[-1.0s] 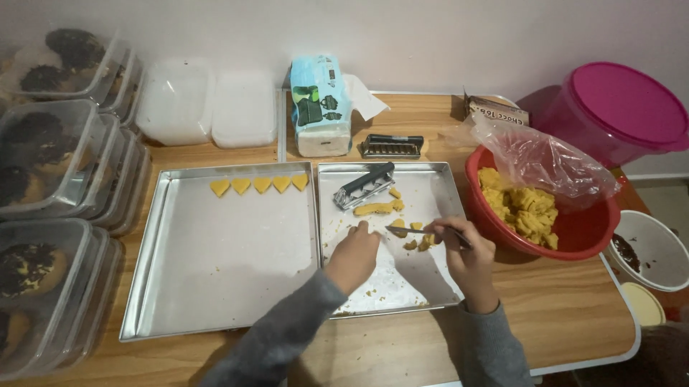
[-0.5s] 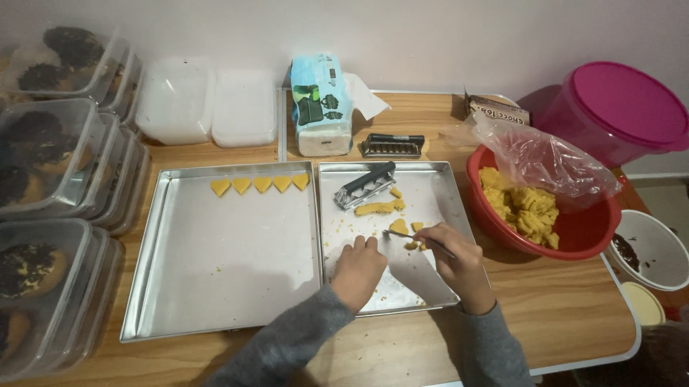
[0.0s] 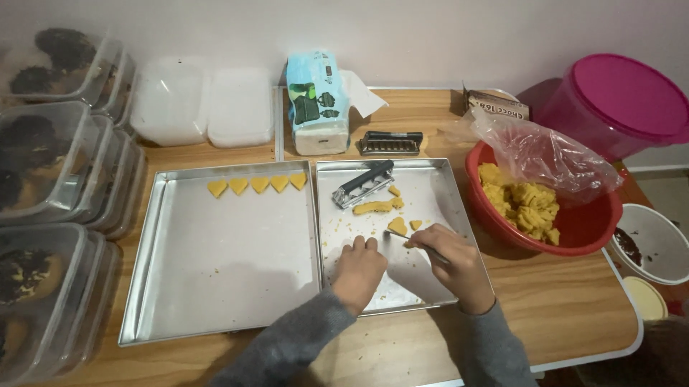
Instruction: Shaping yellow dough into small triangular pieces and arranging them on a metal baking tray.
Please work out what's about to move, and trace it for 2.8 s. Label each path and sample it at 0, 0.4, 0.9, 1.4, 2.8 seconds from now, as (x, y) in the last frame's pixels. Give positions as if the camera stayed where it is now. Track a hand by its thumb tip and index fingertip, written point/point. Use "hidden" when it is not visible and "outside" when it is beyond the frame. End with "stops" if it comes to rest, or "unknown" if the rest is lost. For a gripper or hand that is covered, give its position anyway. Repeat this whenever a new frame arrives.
small metal knife: (419, 244) (425, 243) (428, 243) (437, 243) (402, 277)
right hand: (416, 238)/(406, 243) (422, 238)/(414, 242) (426, 236)/(415, 239) (441, 236)/(430, 240) (393, 317)/(392, 298)

